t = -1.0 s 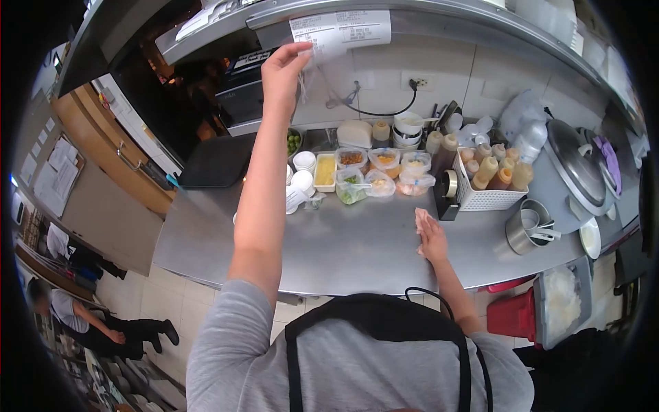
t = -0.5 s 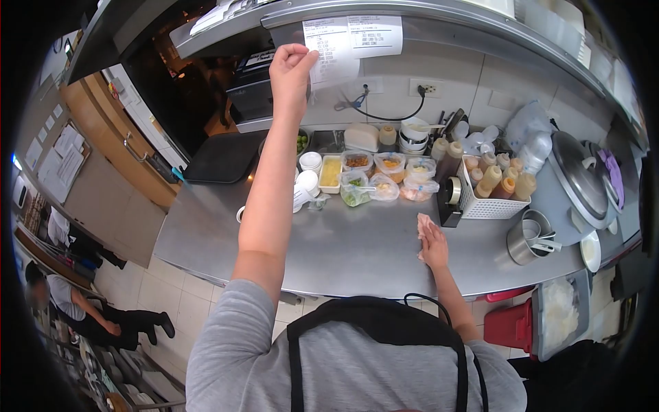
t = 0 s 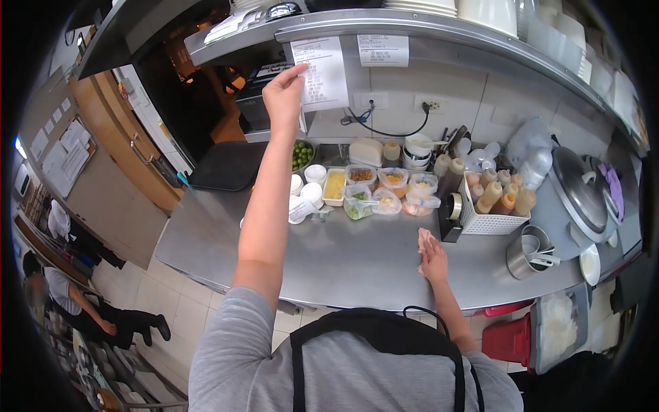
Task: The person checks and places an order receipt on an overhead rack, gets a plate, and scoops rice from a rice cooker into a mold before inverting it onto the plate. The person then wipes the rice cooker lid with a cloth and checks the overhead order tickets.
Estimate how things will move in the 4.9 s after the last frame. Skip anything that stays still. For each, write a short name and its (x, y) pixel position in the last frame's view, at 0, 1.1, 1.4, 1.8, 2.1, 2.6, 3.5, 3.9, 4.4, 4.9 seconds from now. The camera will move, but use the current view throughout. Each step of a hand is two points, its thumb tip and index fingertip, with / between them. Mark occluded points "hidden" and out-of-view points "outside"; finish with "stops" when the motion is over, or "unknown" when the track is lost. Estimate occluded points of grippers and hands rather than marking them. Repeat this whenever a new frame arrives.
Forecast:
long white order receipt: (320, 73) (311, 55) (311, 55) (311, 55) (311, 55) (315, 64) (315, 68) (317, 70) (325, 58) (325, 58)
short white order receipt: (383, 50) (354, 72) (358, 60) (357, 53) stops
pink wiping cloth: (424, 239) (424, 239) (424, 240) (424, 239) (423, 239) (423, 239) (423, 239) (422, 239) (482, 267) (322, 242)
left hand: (302, 75)/(305, 62) (345, 95)/(350, 79) (346, 79)/(348, 64) (341, 76)/(332, 69) (331, 82)/(322, 79) (302, 79)/(286, 77) (299, 95)/(284, 92) (302, 101)/(288, 98) (298, 270)/(296, 266) (264, 337)/(259, 339)

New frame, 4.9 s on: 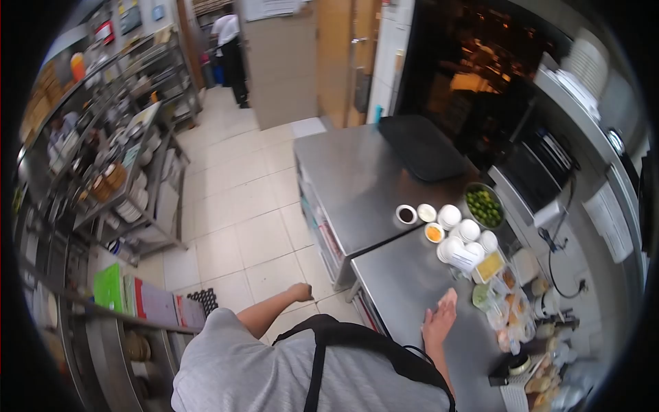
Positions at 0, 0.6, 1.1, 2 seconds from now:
pink wiping cloth: (448, 300) (369, 298) (465, 317) (435, 307)
left hand: (312, 298)/(306, 294) (278, 353)/(270, 352) (304, 343)/(298, 340) (288, 364)/(283, 361)
right hand: (429, 311)/(447, 297) (380, 302)/(378, 296) (462, 313)/(464, 305) (435, 293)/(436, 285)

